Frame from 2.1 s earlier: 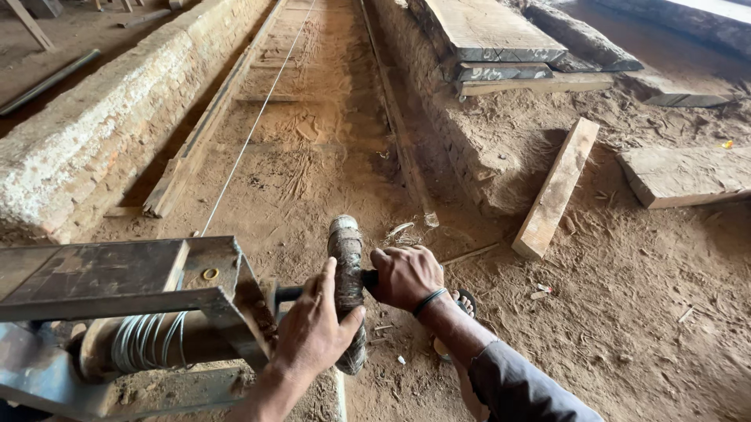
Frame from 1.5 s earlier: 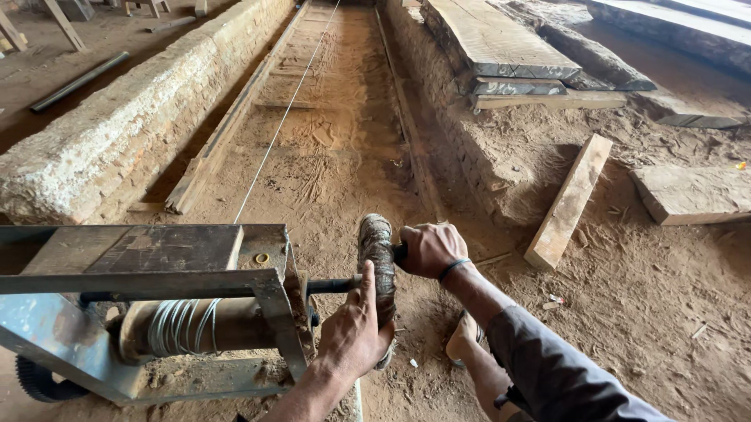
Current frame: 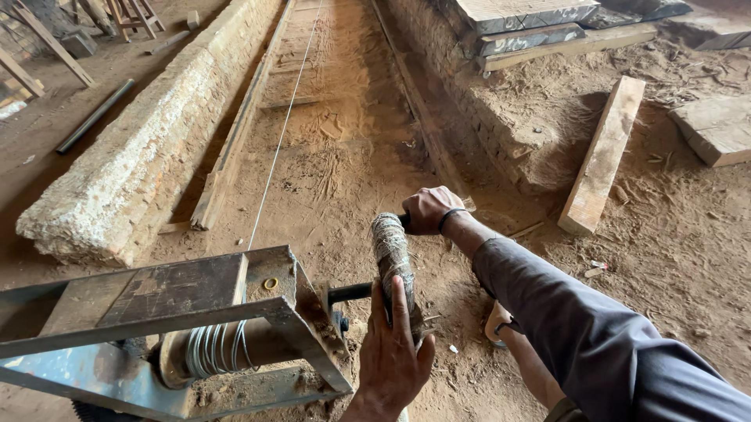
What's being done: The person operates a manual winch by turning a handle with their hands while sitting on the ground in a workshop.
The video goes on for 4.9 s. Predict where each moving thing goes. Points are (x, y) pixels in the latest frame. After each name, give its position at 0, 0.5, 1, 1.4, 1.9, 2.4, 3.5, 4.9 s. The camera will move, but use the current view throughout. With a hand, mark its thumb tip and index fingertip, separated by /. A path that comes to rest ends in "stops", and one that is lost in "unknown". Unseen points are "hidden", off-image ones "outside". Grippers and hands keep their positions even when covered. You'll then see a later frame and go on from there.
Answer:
cloth-wrapped winch handwheel with crank handle: (397, 286) (393, 284) (392, 281) (393, 294) (393, 301) (382, 300) (388, 282) (386, 300)
left hand: (427, 332)/(391, 280) (428, 328)/(396, 286) (427, 279)/(400, 237) (419, 269)/(400, 229) (403, 253)/(391, 224) (378, 222)/(374, 220) (404, 290)/(387, 257) (388, 221)/(375, 208)
right hand: (393, 221)/(417, 220) (397, 225)/(413, 227) (400, 238)/(414, 235) (400, 253)/(413, 248) (405, 270)/(416, 272) (400, 295)/(414, 301) (411, 343)/(427, 336) (397, 288)/(412, 278)

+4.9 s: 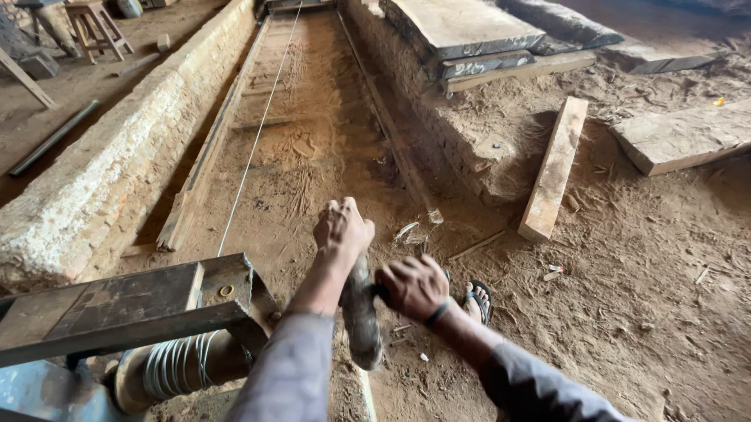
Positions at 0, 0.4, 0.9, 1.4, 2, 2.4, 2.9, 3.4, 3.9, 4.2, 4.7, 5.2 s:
cloth-wrapped winch handwheel with crank handle: (359, 299) (361, 293) (368, 290) (363, 292) (375, 291) (372, 282) (376, 282) (384, 283) (371, 282) (373, 284) (382, 283) (380, 283)
left hand: (360, 222)/(347, 211) (163, 247)/(139, 246) (168, 251)/(155, 269) (164, 252)/(151, 265) (156, 258)/(148, 269) (177, 246)/(164, 259) (157, 253)/(153, 267) (166, 249)/(165, 258) (159, 250)/(158, 261) (161, 254)/(158, 261) (157, 252)/(159, 261) (164, 245)/(167, 255)
right hand: (369, 286)/(383, 276) (363, 217)/(374, 218) (383, 320)/(396, 316) (382, 258)/(399, 256) (405, 338)/(413, 334) (381, 235)/(389, 228) (402, 344)/(415, 341) (384, 227)/(394, 227) (408, 338)/(415, 338) (381, 226)/(400, 230) (402, 337)/(415, 337) (383, 217)/(398, 216)

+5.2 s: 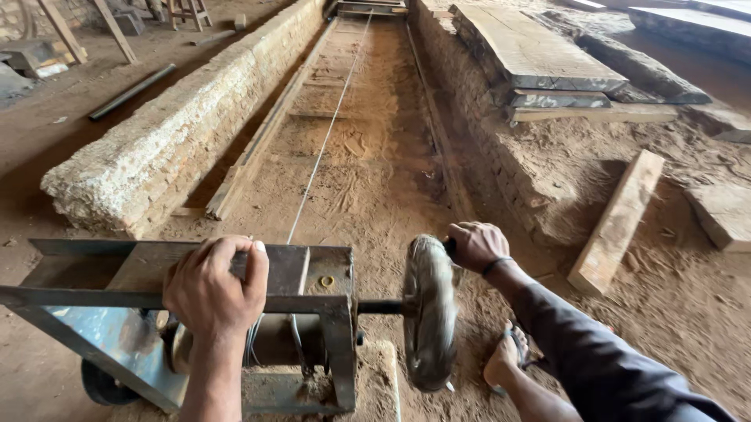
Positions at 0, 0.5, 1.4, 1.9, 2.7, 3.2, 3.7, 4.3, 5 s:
left hand: (251, 237)/(248, 245) (249, 243)/(243, 251) (248, 245)/(240, 253) (246, 240)/(241, 249) (255, 243)/(246, 249) (270, 245)/(256, 240) (260, 250)/(248, 248) (260, 247)/(248, 247) (265, 238)/(254, 237)
right hand: (446, 245)/(460, 248) (444, 380)/(452, 376) (439, 354)/(450, 354) (453, 264)/(460, 274) (458, 319)/(461, 326) (435, 297)/(446, 295) (460, 322)/(466, 321) (444, 367)/(453, 367) (440, 272)/(450, 269)

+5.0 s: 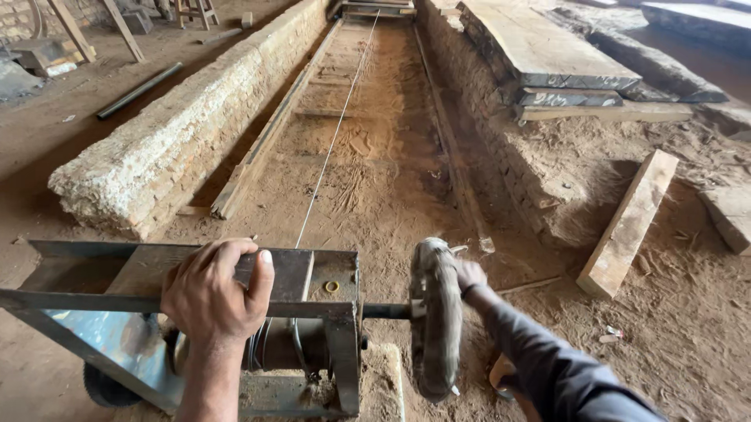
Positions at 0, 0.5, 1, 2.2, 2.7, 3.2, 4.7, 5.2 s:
cloth-wrapped winch handwheel with crank handle: (434, 318) (429, 315) (435, 319) (424, 325) (423, 313) (427, 312) (421, 300) (436, 310)
left hand: (261, 248)/(250, 245) (252, 250)/(242, 254) (259, 246)/(250, 248) (316, 257)/(289, 257) (310, 252)/(282, 248) (312, 244)/(289, 243) (299, 243)/(283, 241) (310, 243)/(291, 243)
right hand: (437, 275)/(448, 271) (461, 371)/(475, 374) (440, 270)/(446, 268) (434, 301)/(443, 296) (460, 360)/(476, 359) (438, 247)/(444, 244) (448, 372)/(458, 371) (435, 253)/(448, 254)

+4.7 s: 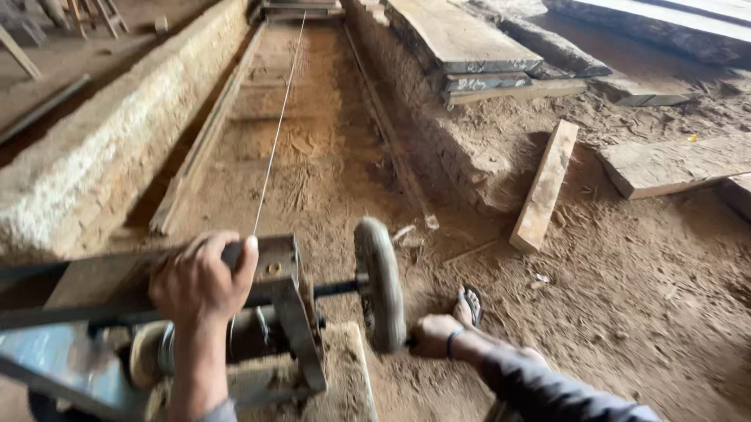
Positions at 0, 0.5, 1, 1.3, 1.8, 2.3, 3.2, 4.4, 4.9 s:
cloth-wrapped winch handwheel with crank handle: (379, 285) (395, 292) (386, 286) (396, 291) (390, 291) (388, 290) (390, 293) (394, 301) (384, 286)
left hand: (249, 242)/(234, 243) (259, 239)/(242, 243) (257, 243)/(245, 251) (268, 239)/(250, 244) (257, 243)/(245, 245) (257, 240)/(241, 243) (254, 243)/(239, 243) (258, 238)/(244, 236) (246, 243)/(234, 241)
right hand: (411, 344)/(420, 342) (387, 241)/(399, 240) (421, 336)/(432, 331) (389, 238)/(400, 233) (406, 329)/(416, 324) (397, 232)/(414, 233) (397, 231)/(405, 225) (404, 296)/(412, 292) (405, 285)/(425, 283)

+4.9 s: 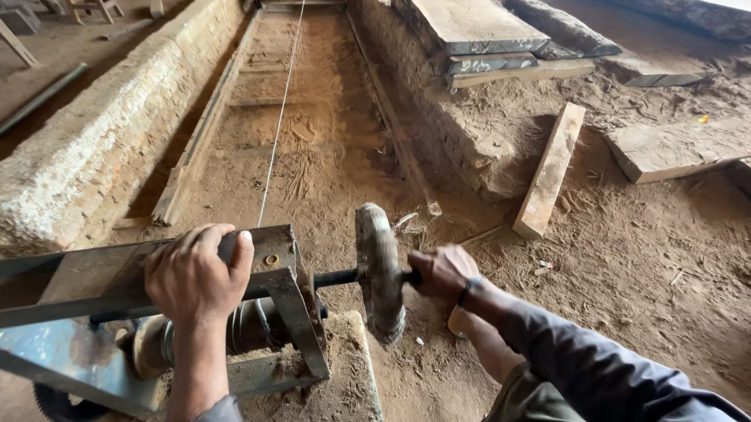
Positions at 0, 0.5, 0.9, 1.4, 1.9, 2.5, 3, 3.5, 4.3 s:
cloth-wrapped winch handwheel with crank handle: (380, 273) (392, 285) (376, 275) (395, 281) (386, 280) (396, 275) (383, 272) (395, 280) (389, 272)
left hand: (241, 231)/(230, 229) (253, 223)/(237, 222) (236, 231)/(226, 232) (252, 230)/(235, 233) (239, 227)/(232, 229) (255, 221)/(240, 221) (246, 231)/(234, 233) (255, 219)/(243, 220) (244, 219)/(231, 223)
right hand: (401, 272)/(420, 271) (402, 254)/(407, 252) (409, 334)/(418, 333) (400, 208)/(406, 209) (406, 313)/(411, 309) (401, 227)/(406, 225) (417, 311)/(424, 310) (403, 228)/(408, 225) (400, 209)/(409, 206)

